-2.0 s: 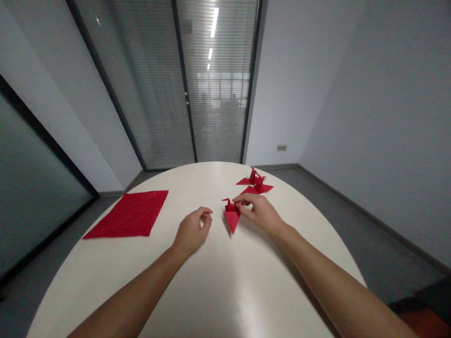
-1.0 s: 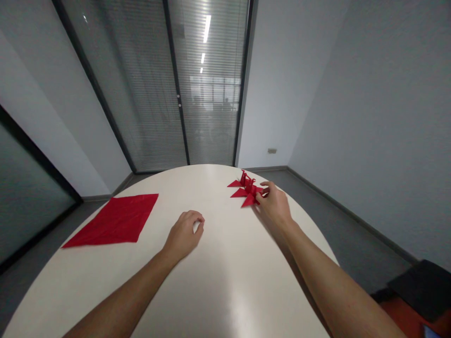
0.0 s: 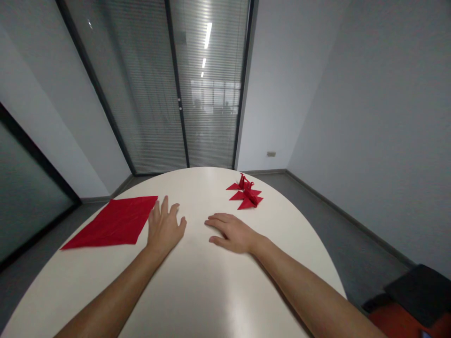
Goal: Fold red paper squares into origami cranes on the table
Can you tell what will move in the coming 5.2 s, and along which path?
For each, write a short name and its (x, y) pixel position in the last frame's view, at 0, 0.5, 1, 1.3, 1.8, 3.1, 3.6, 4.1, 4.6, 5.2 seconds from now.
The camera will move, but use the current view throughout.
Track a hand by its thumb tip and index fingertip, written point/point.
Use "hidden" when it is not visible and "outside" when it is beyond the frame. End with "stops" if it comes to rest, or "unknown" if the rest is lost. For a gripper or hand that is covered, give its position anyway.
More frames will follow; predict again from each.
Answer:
red paper square: (116, 223) (122, 222) (136, 224) (157, 227) (187, 240) (214, 249) (217, 242) (215, 238) (213, 239) (204, 237)
left hand: (181, 217)/(178, 206) (176, 216)/(169, 210) (190, 226)/(183, 215) (206, 243)/(206, 227) (219, 243)/(224, 245) (206, 236)/(202, 220) (211, 240)/(207, 223) (207, 233)/(205, 219) (208, 233)/(205, 218) (204, 236)/(206, 220)
right hand: (212, 240)/(206, 222) (217, 234)/(218, 210) (218, 231)/(220, 207) (219, 228)/(216, 207) (218, 232)/(211, 227) (208, 228)/(209, 212) (210, 224)/(212, 209) (211, 229)/(212, 213) (212, 228)/(214, 211) (209, 224)/(207, 211)

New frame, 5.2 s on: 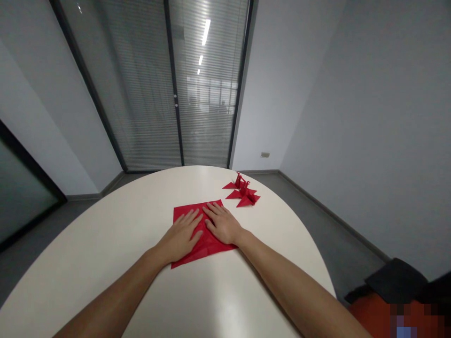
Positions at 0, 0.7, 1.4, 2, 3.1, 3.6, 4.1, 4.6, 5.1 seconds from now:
red paper square: (202, 232) (202, 228) (200, 225) (200, 219) (200, 219) (197, 215) (198, 211) (198, 211) (201, 216)
left hand: (201, 232)/(203, 216) (202, 230)/(203, 214) (198, 229)/(199, 213) (197, 237)/(200, 220) (188, 247)/(196, 228) (178, 239)/(188, 224) (180, 217)/(184, 216) (178, 214)/(172, 200) (191, 225)/(195, 208)
right hand: (206, 221)/(204, 208) (207, 232)/(202, 214) (201, 252)/(201, 217) (203, 251)/(200, 216) (214, 240)/(206, 223) (218, 220)/(222, 227) (219, 212)/(223, 217) (221, 210)/(220, 199) (220, 213)/(220, 197)

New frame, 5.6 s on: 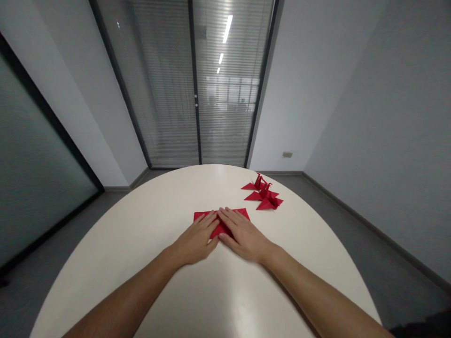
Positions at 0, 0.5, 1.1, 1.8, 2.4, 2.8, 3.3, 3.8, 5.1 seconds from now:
left hand: (219, 236)/(224, 217) (217, 232)/(213, 215) (217, 234)/(221, 218) (216, 235)/(217, 222) (210, 228)/(217, 222) (219, 242)/(219, 223) (218, 252)/(221, 226) (215, 242)/(218, 233) (209, 219)/(207, 223)
right hand: (221, 234)/(218, 212) (222, 240)/(222, 216) (222, 242)/(222, 215) (225, 241)/(220, 215) (231, 233)/(224, 229) (229, 244)/(222, 232) (228, 243)/(222, 232) (229, 233)/(225, 236) (228, 226)/(231, 230)

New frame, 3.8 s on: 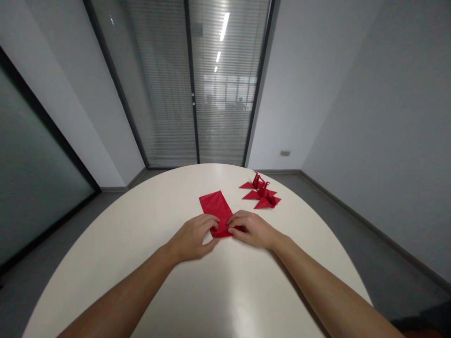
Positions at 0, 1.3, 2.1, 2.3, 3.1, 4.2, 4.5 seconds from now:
red paper square: (218, 214) (221, 216) (220, 215) (221, 218) (220, 230) (222, 220) (220, 220)
left hand: (217, 239)/(219, 230) (210, 217)/(208, 221) (208, 218)/(208, 201) (211, 219)/(215, 211) (220, 234)/(227, 218) (219, 230)/(221, 223) (217, 231)/(221, 222)
right hand: (230, 230)/(227, 233) (229, 223)/(232, 227) (228, 219)/(230, 220) (228, 220)/(227, 213) (222, 228)/(218, 211) (228, 221)/(223, 216) (229, 226)/(220, 216)

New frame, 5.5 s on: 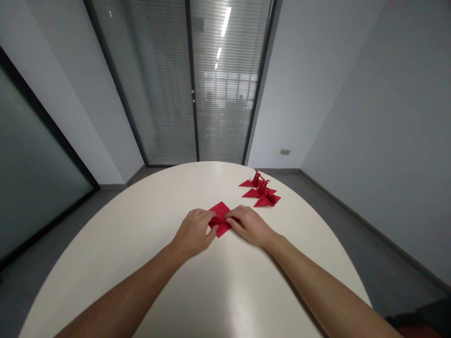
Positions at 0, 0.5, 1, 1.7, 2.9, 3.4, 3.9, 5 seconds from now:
red paper square: (220, 219) (221, 224) (222, 223) (220, 223) (224, 226) (225, 222) (229, 219) (229, 220)
left hand: (215, 226)/(218, 221) (211, 219)/(213, 219) (208, 218)/(212, 208) (210, 221)/(218, 217) (209, 214)/(213, 212) (202, 207)/(205, 204) (205, 209)/(208, 207) (210, 219)/(217, 215)
right hand: (228, 220)/(224, 222) (231, 221)/(226, 214) (234, 216)/(228, 206) (232, 222)/(223, 216) (232, 214)/(228, 203) (234, 215)/(230, 210) (241, 205)/(237, 204) (241, 208)/(245, 194)

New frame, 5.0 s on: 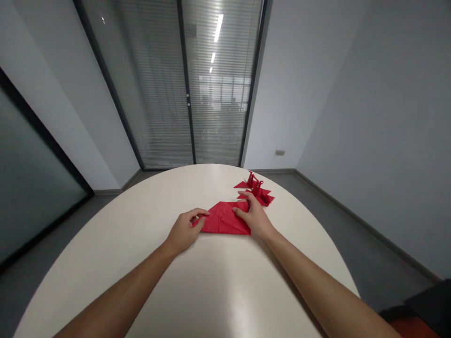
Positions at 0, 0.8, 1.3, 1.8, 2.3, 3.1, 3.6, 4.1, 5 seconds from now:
red paper square: (223, 219) (220, 241) (217, 220) (218, 221) (218, 220) (217, 213) (215, 214) (216, 218) (213, 218)
left hand: (204, 219)/(210, 215) (211, 226)/(219, 221) (218, 241)/(219, 221) (216, 236)/(218, 228) (217, 247)/(219, 229) (207, 218)/(210, 215) (203, 219)/(209, 210) (209, 224)/(214, 221) (213, 229)/(205, 211)
right hand: (234, 208)/(237, 194) (224, 230)/(213, 222) (230, 226)/(219, 220) (233, 231)/(220, 219) (230, 225)/(221, 221) (225, 224)/(224, 225) (226, 223)/(218, 216) (222, 231)/(217, 232) (216, 242)/(212, 215)

